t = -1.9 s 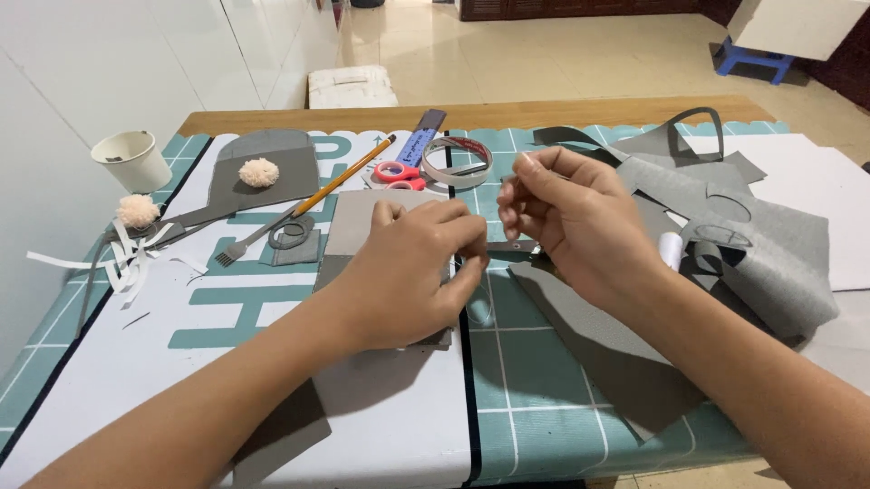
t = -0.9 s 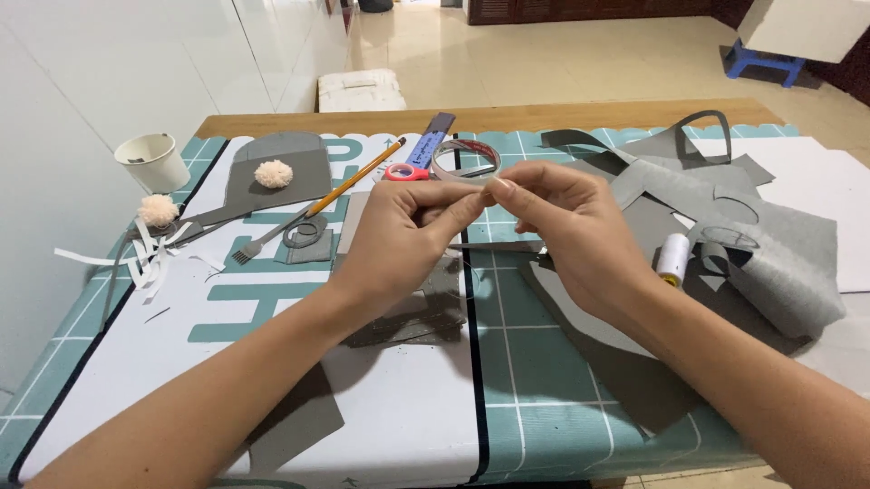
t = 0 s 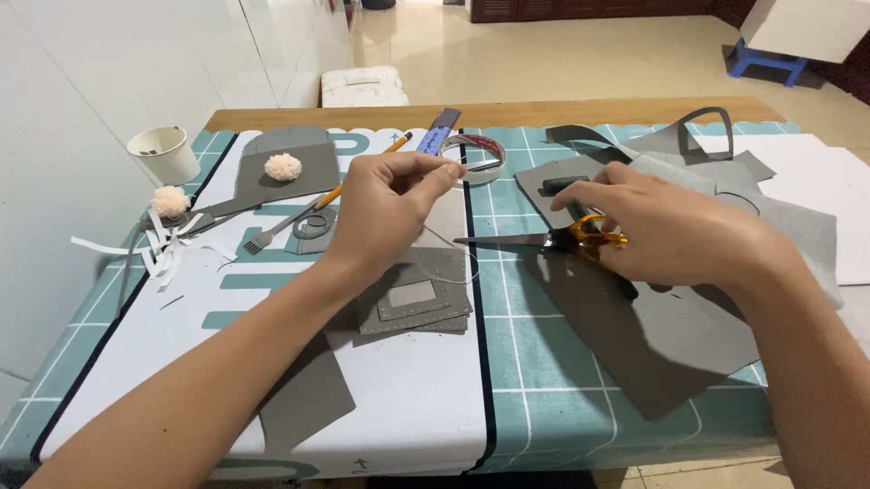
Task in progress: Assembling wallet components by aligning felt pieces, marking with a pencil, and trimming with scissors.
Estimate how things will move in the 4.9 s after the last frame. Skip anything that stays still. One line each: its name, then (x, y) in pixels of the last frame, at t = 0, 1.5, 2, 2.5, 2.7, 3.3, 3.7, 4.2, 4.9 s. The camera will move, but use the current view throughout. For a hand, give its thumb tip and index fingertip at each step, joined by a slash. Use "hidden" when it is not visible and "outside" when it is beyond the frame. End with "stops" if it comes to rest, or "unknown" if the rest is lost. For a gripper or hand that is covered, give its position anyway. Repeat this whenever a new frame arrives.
orange-handled scissors: (560, 240) (514, 226) (521, 227) (517, 221) (540, 233) stops
needle with white thread: (461, 171) (453, 158) (455, 158) (465, 144) (499, 164) (481, 148) (527, 206) (562, 177) (586, 147)
left hand: (456, 169)/(466, 174) (446, 159)/(459, 160) (448, 158)/(459, 164) (449, 146)/(470, 149) (482, 167)/(501, 167) (447, 141)/(473, 144) (512, 192)/(534, 194) (535, 271)/(553, 272) (378, 323)/(359, 273)
right hand: (602, 251)/(553, 207) (497, 241)/(476, 196) (497, 249)/(482, 202) (528, 237)/(511, 210) (438, 295)/(426, 251) (526, 178)/(533, 194) (482, 296)/(494, 323) (599, 124)/(587, 123) (597, 122)/(599, 129)

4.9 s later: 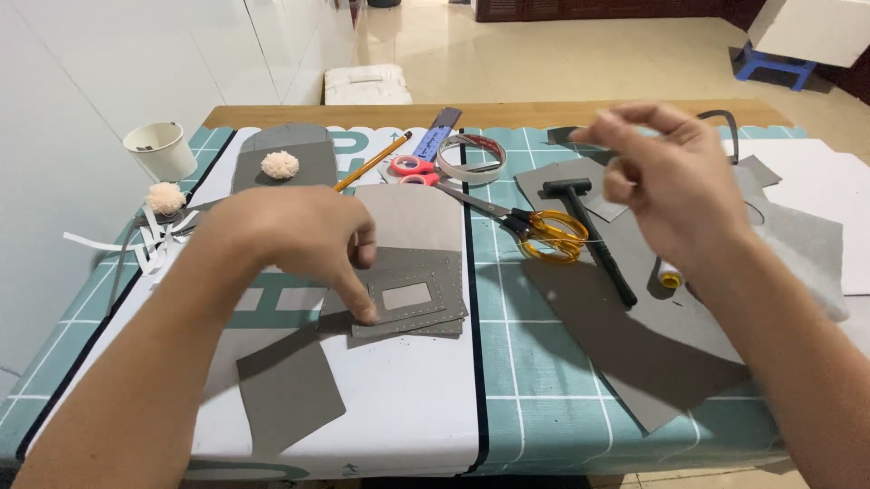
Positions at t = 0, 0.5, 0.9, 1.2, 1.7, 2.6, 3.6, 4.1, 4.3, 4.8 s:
stitched gray felt wallet piece: (406, 292) (437, 273) (455, 259) (460, 257) (455, 199) (493, 203) (486, 213) (488, 212) (485, 216) (483, 220)
needle with white thread: (587, 147) (496, 214) (469, 256) (472, 247) (477, 224) (500, 193) (495, 201) stops
left hand: (371, 323)/(354, 272) (404, 267)/(402, 260) (438, 228)/(441, 238) (466, 210)/(463, 229) (437, 185)/(438, 168) (479, 188)/(486, 169) stops
right hand: (599, 121)/(601, 128) (499, 218)/(496, 233) (476, 261)/(486, 276) (482, 248)/(488, 267) (489, 240)/(490, 259) (513, 205)/(510, 231) (507, 211)/(509, 237) stops

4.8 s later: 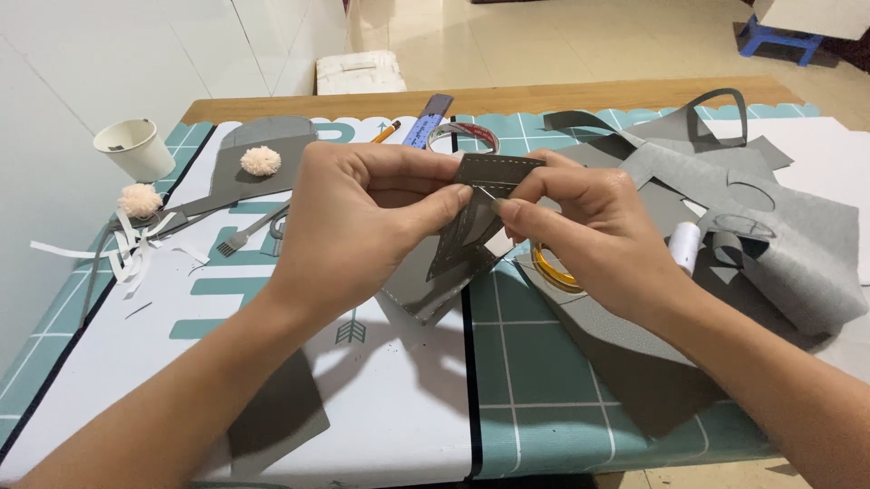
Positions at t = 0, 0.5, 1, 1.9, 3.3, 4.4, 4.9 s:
stitched gray felt wallet piece: (469, 221) (467, 236) (469, 244) (470, 241) (462, 245) (466, 231) (469, 229)
left hand: (470, 191)/(477, 167) (458, 203)/(475, 188) (463, 209)/(484, 203) (456, 211)/(474, 203) (473, 212)/(468, 202) (464, 199)/(462, 197) (466, 197)/(460, 195)
right hand: (502, 207)/(508, 238) (493, 212)/(504, 243) (486, 215)/(498, 241) (492, 213)/(486, 233) (504, 217)/(499, 245) (499, 208)/(497, 241) (498, 208)/(494, 240)

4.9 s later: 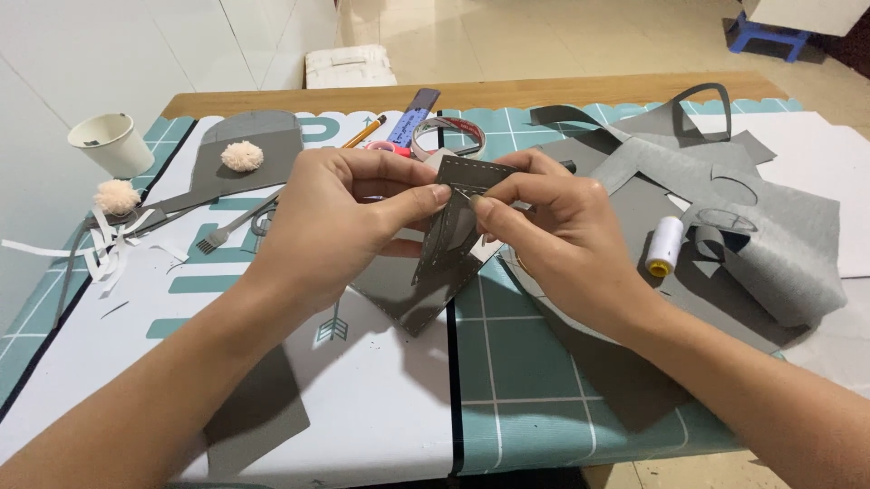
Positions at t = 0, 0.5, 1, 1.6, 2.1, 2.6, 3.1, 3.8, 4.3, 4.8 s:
stitched gray felt wallet piece: (453, 224) (453, 225) (454, 227) (456, 228) (456, 229) (456, 231) (459, 240) (457, 227) (473, 208) (475, 201)
left hand: (449, 192)/(444, 190) (451, 192)/(446, 190) (452, 193)/(447, 191) (455, 193)/(449, 192) (455, 194)/(450, 191) (458, 202)/(449, 192) (460, 208)/(461, 199) (443, 187)/(451, 183) (462, 219)/(466, 202) (471, 228)/(474, 209)
right hand: (482, 203)/(478, 236) (482, 205)/(480, 235) (486, 203)/(482, 238) (486, 205)/(485, 237) (486, 203)/(485, 238) (486, 200)/(484, 228) (482, 207)/(479, 230) (482, 208)/(483, 229) (502, 211)/(525, 245) (497, 209)/(509, 241)

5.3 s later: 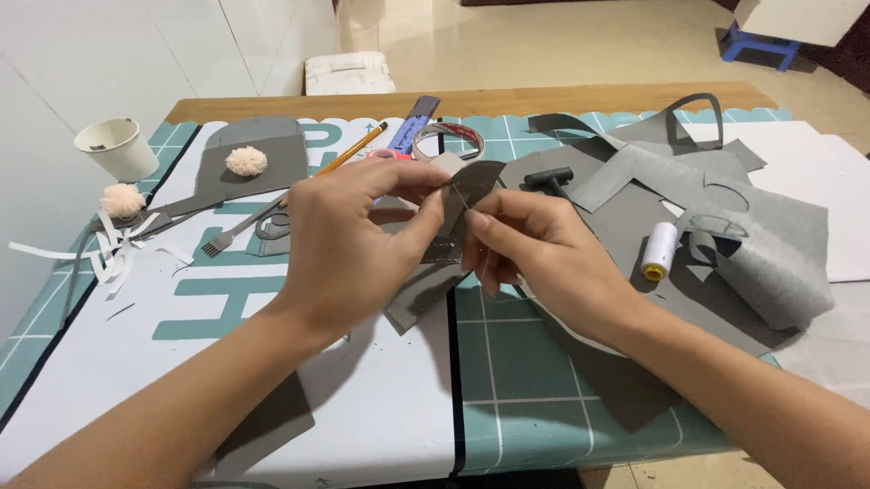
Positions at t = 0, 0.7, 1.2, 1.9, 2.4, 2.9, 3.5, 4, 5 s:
stitched gray felt wallet piece: (451, 224) (455, 230) (454, 237) (439, 222) (437, 222) (443, 222) (449, 207) (455, 198) (437, 209)
left hand: (441, 192)/(452, 178) (454, 215)/(460, 206) (444, 206)/(452, 197) (435, 185)/(434, 180) (435, 186)/(434, 183) (443, 202)/(441, 185) (446, 225)/(450, 204) (460, 235)/(462, 214) (440, 210)/(446, 201)
right hand: (470, 217)/(472, 255) (475, 205)/(478, 235) (479, 215)/(495, 245) (473, 205)/(483, 247) (468, 208)/(480, 250) (468, 211)/(488, 249) (483, 211)/(480, 231) (481, 218)/(487, 238) (473, 221)/(455, 235)

